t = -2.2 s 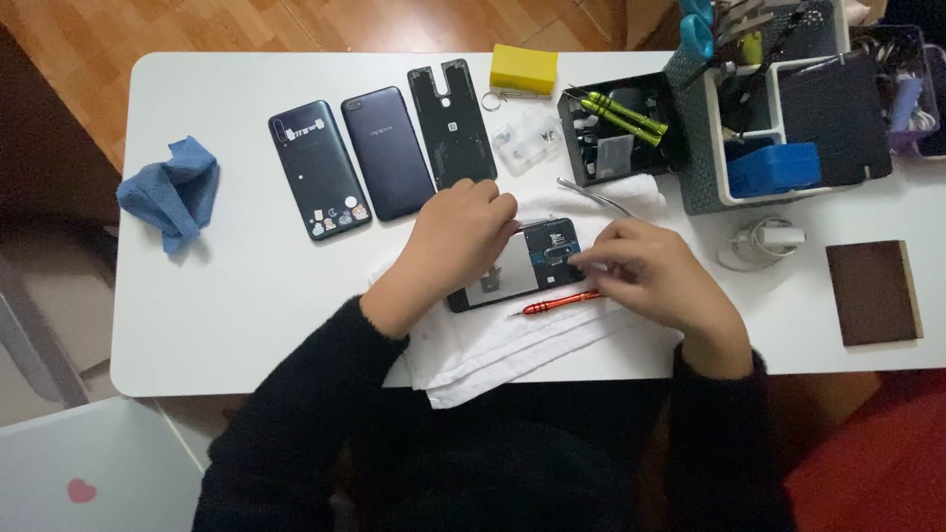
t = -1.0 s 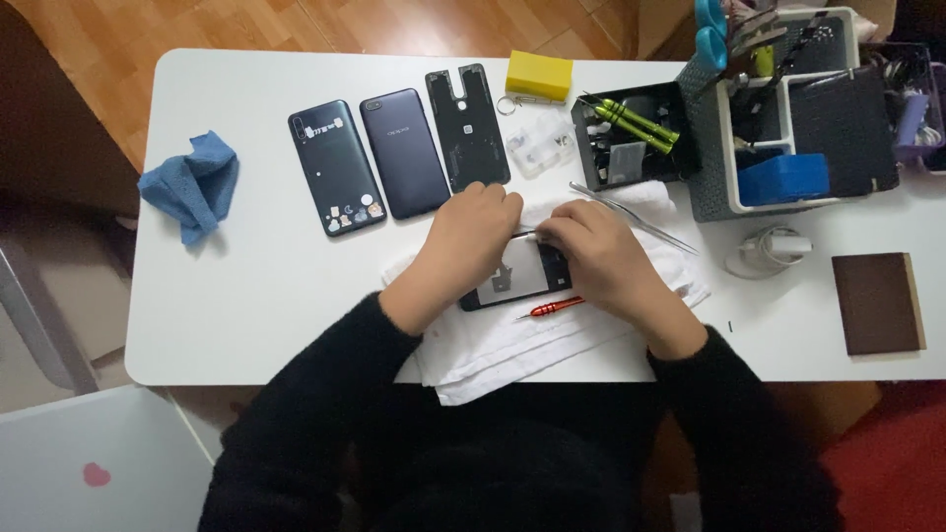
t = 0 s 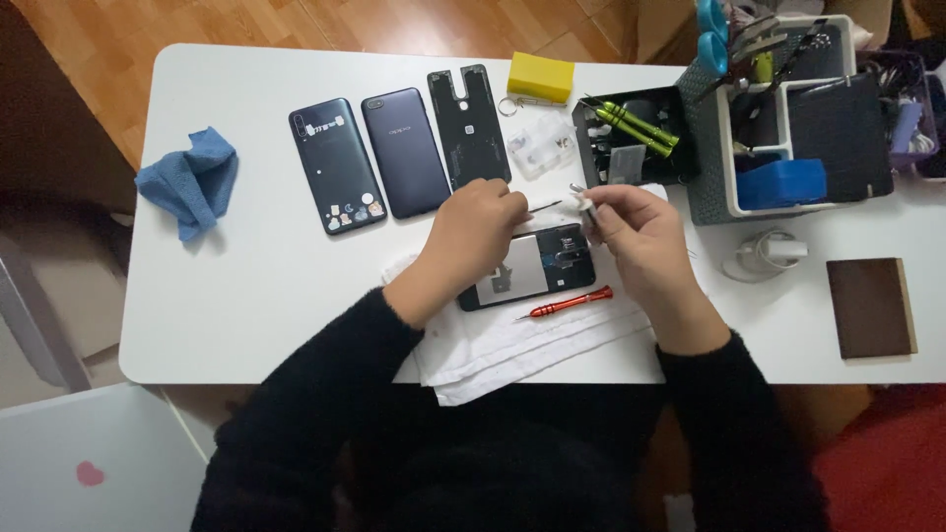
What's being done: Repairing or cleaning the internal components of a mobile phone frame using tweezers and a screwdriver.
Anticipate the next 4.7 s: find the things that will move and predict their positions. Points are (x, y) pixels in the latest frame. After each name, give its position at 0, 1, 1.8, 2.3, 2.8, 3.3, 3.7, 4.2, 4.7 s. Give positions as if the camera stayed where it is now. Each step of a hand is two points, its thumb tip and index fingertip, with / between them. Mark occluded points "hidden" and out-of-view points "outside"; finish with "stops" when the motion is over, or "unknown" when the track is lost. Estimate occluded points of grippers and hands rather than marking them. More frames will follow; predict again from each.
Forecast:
thin metal pry tool: (538, 208) (522, 239) (531, 222) (531, 222) hidden hidden hidden hidden hidden
small white-tipped metal cylinder: (588, 213) (573, 220) (630, 200) (616, 235) (586, 284) (603, 264) (581, 279) (601, 265) (637, 239)
left hand: (517, 215)/(518, 216) (564, 228)/(568, 219) (546, 140)/(556, 143) (554, 143)/(566, 135) (564, 287)/(574, 242) (567, 296)/(572, 243) (568, 291)/(572, 238) (571, 297)/(581, 242) (572, 295)/(586, 239)
right hand: (596, 208)/(581, 198) (586, 215)/(573, 202) (641, 197)/(630, 179) (614, 250)/(615, 224) (593, 291)/(588, 278) (611, 278)/(604, 259) (590, 293)/(581, 272) (617, 270)/(603, 258) (653, 234)/(647, 220)

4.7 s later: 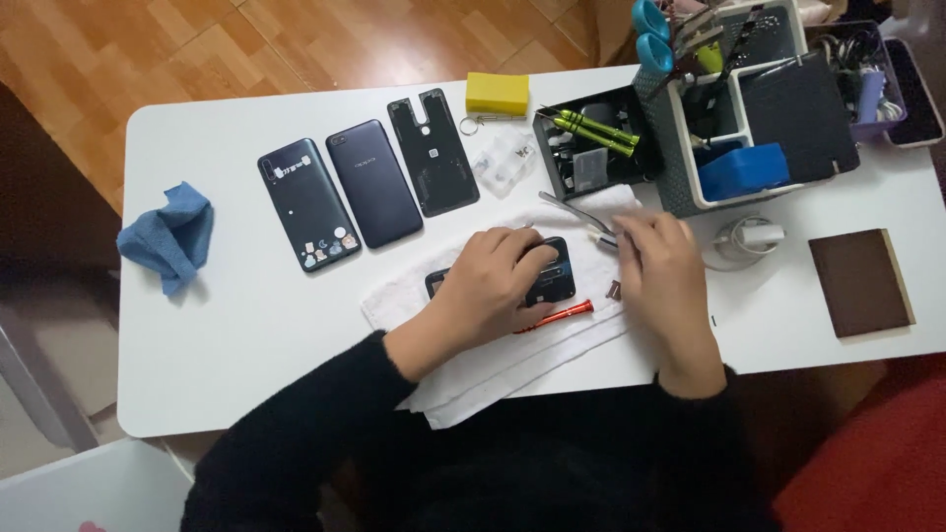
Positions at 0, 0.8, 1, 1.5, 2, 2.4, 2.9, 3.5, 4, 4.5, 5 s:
curved metal tweezers: (590, 219) (601, 232) (619, 226) (622, 226) (639, 270) (639, 267) (614, 288) (633, 258) (638, 253) (632, 258) (619, 266)
left hand: (549, 304)/(554, 249) (543, 304)/(543, 245) (548, 297)/(552, 243) (539, 254)/(547, 242) (558, 277)/(534, 282) (555, 274)/(531, 283) (554, 274)/(531, 283) (553, 275)/(531, 282) (547, 292)/(529, 282) stops
right hand: (621, 236)/(614, 222) (621, 253)/(626, 247) (621, 249)/(628, 239) (592, 266)/(596, 249) (590, 273)/(597, 273) (596, 269)/(601, 268) (577, 282)/(576, 285) (571, 276)/(571, 282) (571, 273)/(570, 281) (567, 275)/(569, 285) (566, 274)/(566, 277)

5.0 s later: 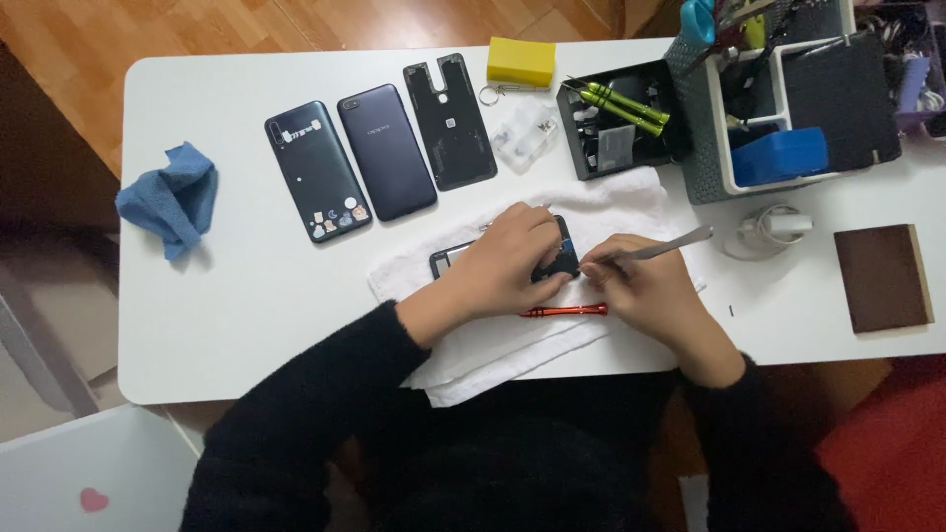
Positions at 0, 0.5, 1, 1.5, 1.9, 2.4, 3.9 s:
curved metal tweezers: (650, 251) (641, 239) (649, 249) hidden hidden hidden (676, 250)
left hand: (563, 276)/(548, 265) (626, 244)/(619, 247) (633, 263)/(646, 257) (627, 249)/(588, 256) (611, 261)/(554, 247) (623, 267)/(572, 259) (575, 221)/(567, 228)
right hand: (585, 257)/(585, 261) (592, 262)/(587, 264) (645, 243)/(657, 247) (654, 249)/(637, 242) (647, 257)/(598, 242) (633, 246)/(627, 179) (696, 246)/(685, 251)

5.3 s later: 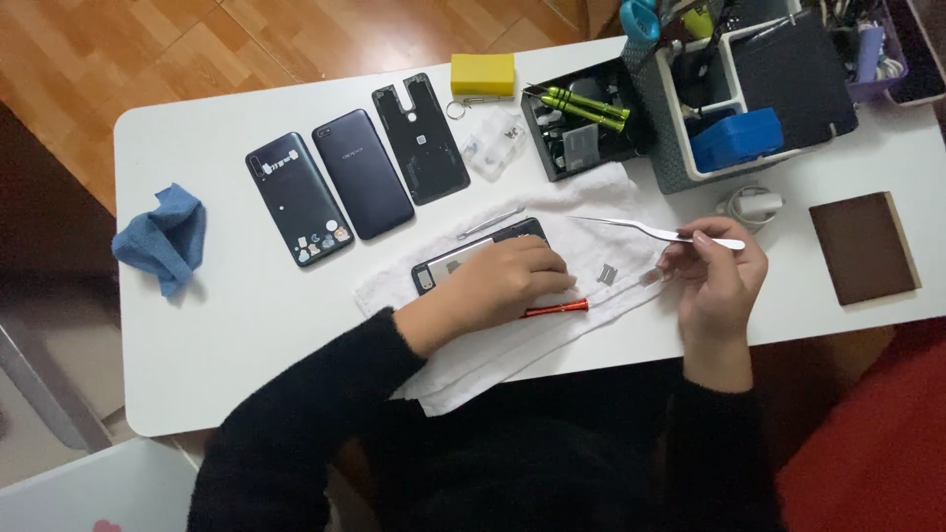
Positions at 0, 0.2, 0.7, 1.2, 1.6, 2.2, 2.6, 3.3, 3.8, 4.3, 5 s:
curved metal tweezers: (659, 233) (657, 234) (654, 234) (653, 246) (683, 254) (654, 257) (652, 257) (653, 259) (648, 261) (613, 244) (608, 249)
left hand: (558, 284)/(571, 281) (549, 248)/(563, 238) (555, 272)/(559, 273) (555, 281)/(557, 280) (535, 227)/(542, 228) (535, 234)/(546, 224) (537, 233)/(547, 224) (536, 234)/(546, 223) (537, 232)/(547, 221) (601, 253)/(604, 206) (611, 254)/(627, 257)
right hand: (696, 235)/(684, 231) (694, 235)/(680, 232) (689, 234)/(678, 230) (641, 240)/(634, 230) (649, 247)/(646, 246) (628, 253)/(625, 255) (625, 253)/(622, 258) (627, 254)/(623, 259) (607, 257)/(611, 259) (573, 243)/(586, 252) (572, 254)/(586, 283)

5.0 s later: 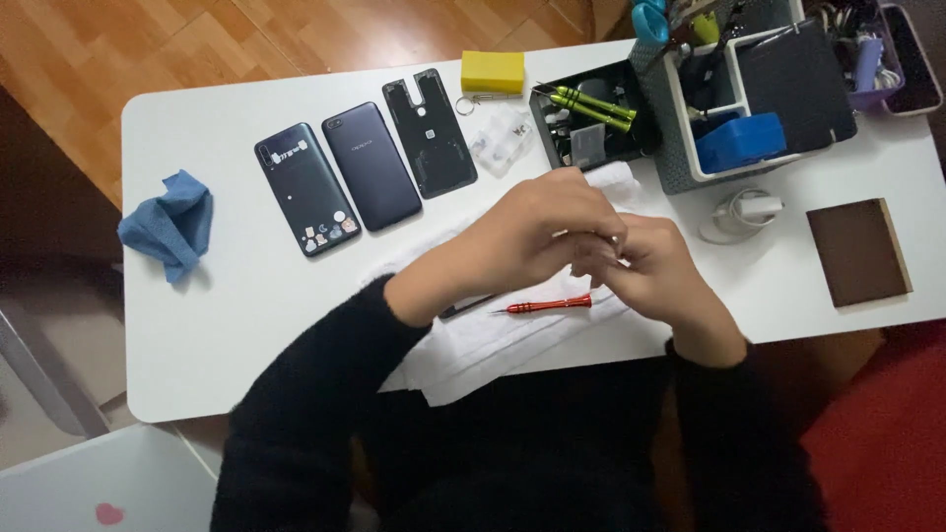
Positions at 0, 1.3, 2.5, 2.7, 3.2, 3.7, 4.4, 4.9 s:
curved metal tweezers: (612, 244) (594, 225) (591, 220) (592, 215) (588, 206) (586, 216) (594, 232) (575, 220)
left hand: (616, 248)/(631, 251) (601, 234)/(607, 236) (607, 235)/(599, 219) (603, 227)/(594, 215) (594, 223)/(585, 213) (587, 229)/(568, 228) (593, 251)/(596, 234) (587, 245)/(575, 235)
right hand: (575, 248)/(588, 278) (565, 259)/(578, 260) (580, 248)/(576, 261) (583, 246)/(579, 255) (577, 237)/(571, 250) (578, 245)/(581, 275) (588, 241)/(588, 258) (567, 249)/(573, 262)

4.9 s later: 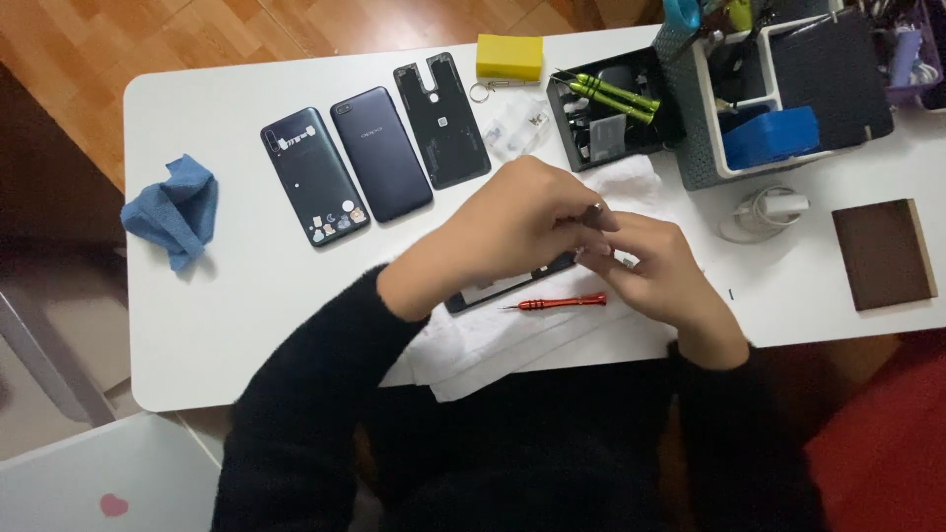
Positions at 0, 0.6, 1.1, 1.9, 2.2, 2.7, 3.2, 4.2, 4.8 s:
curved metal tweezers: (594, 216) (606, 208) (620, 224) (612, 212) (616, 223) (609, 213) (609, 214) (612, 222) (629, 224)
left hand: (608, 244)/(596, 232) (608, 227)/(605, 217) (595, 238)/(611, 237) (607, 228)/(618, 219) (625, 237)/(648, 219) (612, 231)/(614, 223) (611, 231)/(638, 186) (593, 232)/(631, 238) (627, 234)/(644, 217)

